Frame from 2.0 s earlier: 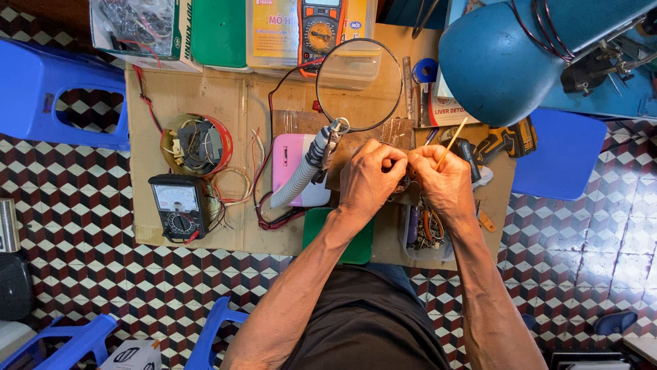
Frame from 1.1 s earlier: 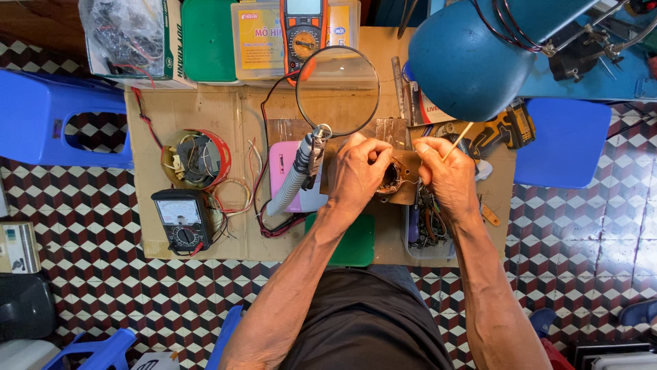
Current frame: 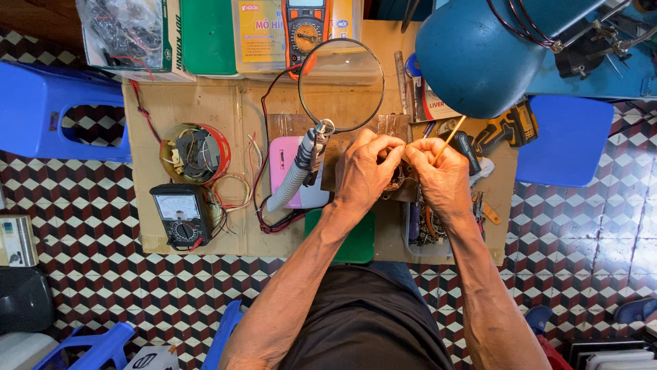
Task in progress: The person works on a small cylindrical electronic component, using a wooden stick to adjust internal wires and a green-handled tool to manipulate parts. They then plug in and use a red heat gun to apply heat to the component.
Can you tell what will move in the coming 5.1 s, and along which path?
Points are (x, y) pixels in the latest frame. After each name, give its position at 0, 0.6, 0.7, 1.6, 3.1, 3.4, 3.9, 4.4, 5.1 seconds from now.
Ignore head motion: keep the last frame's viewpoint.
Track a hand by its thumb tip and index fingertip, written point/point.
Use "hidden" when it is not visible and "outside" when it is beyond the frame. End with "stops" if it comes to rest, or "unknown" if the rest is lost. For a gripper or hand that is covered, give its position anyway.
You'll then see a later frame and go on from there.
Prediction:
thin wooden stick: (448, 142) (450, 144) (451, 144) (451, 142) (447, 156) (446, 157) (440, 154) (437, 148) (434, 150)
right hand: (409, 150)/(408, 150) (411, 149)/(408, 148) (411, 148)/(408, 148) (415, 146)/(409, 148) (418, 157)/(403, 158) (417, 157)/(405, 167) (407, 164)/(404, 156) (402, 157)/(401, 159) (404, 156)/(399, 156)

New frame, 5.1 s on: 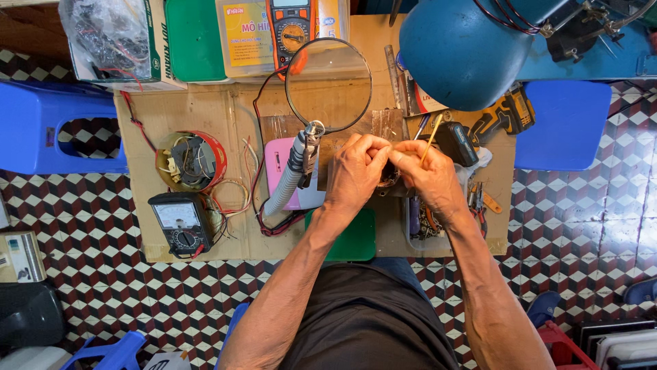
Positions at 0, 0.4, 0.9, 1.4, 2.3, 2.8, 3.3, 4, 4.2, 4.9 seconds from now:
thin wooden stick: (429, 143) (446, 144) (436, 139) (426, 142) (427, 140) (415, 142) (417, 146) (432, 151) (439, 154) (442, 162)
right hand: (399, 151)/(394, 152) (407, 150)/(406, 148) (402, 149)/(401, 151) (393, 159)/(395, 145) (401, 155)/(393, 151) (400, 145)/(395, 160) (399, 143)/(397, 160) (414, 149)/(409, 152) (422, 151)/(415, 150) (426, 154)/(420, 153)

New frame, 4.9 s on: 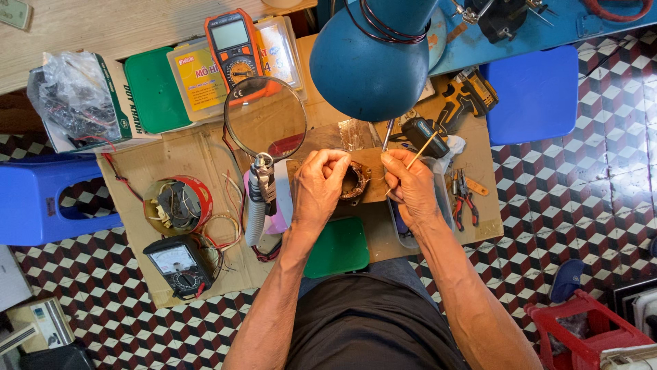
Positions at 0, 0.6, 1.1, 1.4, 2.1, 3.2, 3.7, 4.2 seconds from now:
thin wooden stick: (413, 161) (413, 166) (427, 207) (446, 219) (415, 206) (451, 35) (466, 30) (466, 30)
green-handled utility knife: outside outside outside outside outside outside outside (641, 79)
small cylindrical motor stator with copper windings: (352, 181) (347, 179) (344, 188) (346, 191) (350, 195) (361, 167) (363, 158) (363, 168)
left hand: (347, 158)/(344, 158) (343, 167)/(339, 161) (345, 169)/(342, 166) (345, 176)/(341, 168) (349, 181)/(347, 173) (361, 155)/(358, 147) (363, 148)/(360, 139) (362, 154)/(359, 150)
right hand: (387, 157)/(383, 157) (389, 163)/(386, 162) (408, 211)/(404, 201) (435, 220)/(428, 221) (411, 218)/(409, 217) (486, 48)/(488, 48) outside (602, 105)/(609, 71)

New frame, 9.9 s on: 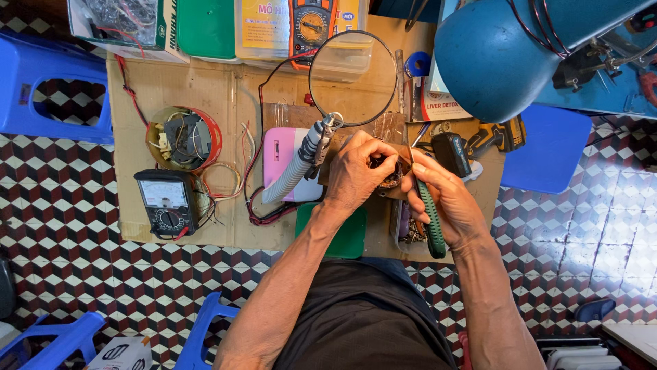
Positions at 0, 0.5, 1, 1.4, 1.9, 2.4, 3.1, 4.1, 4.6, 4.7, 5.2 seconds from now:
green-handled utility knife: (427, 208) (422, 210) (422, 216) (424, 216) (425, 216) (424, 217) (441, 210) (393, 228) (393, 225) (394, 225) (398, 222)
left hand: (395, 159)/(391, 155) (394, 158)/(391, 154) (393, 159)/(391, 153) (393, 161)/(391, 155) (394, 161)/(391, 155) (393, 161)/(390, 156) (395, 163)/(392, 157) (390, 167)/(387, 163) (388, 166)/(382, 165) stops
right hand: (420, 166)/(402, 149) (424, 166)/(407, 158) (403, 162)/(395, 152) (404, 160)/(397, 150) (405, 159)/(395, 151) (405, 158)/(392, 153) (435, 172)/(425, 164) (390, 182)/(390, 163) (394, 179)/(393, 156) (395, 178)/(393, 156) (401, 173)/(388, 158)

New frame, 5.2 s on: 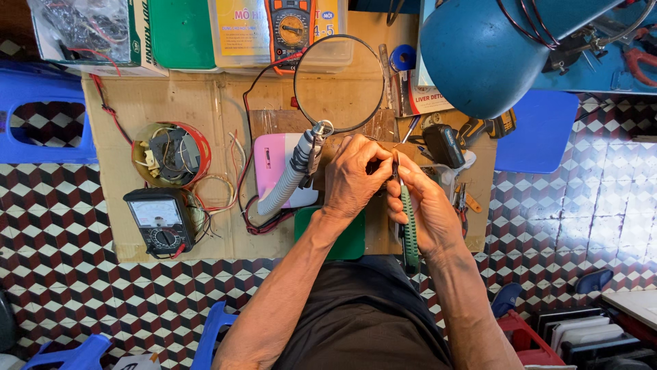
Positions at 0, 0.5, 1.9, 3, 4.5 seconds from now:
green-handled utility knife: (407, 218) (415, 215) (447, 154) (479, 161) outside
small cylindrical motor stator with copper windings: (377, 171) (382, 172) (398, 172) (398, 168) (408, 176)
left hand: (390, 159)/(382, 160) (389, 159)/(383, 160) (405, 156)/(404, 153) (408, 161)/(402, 147) (412, 163)/(404, 160)
right hand: (405, 168)/(390, 153) (414, 164)/(396, 150) (425, 167)/(406, 148) (470, 142)/(456, 132) outside

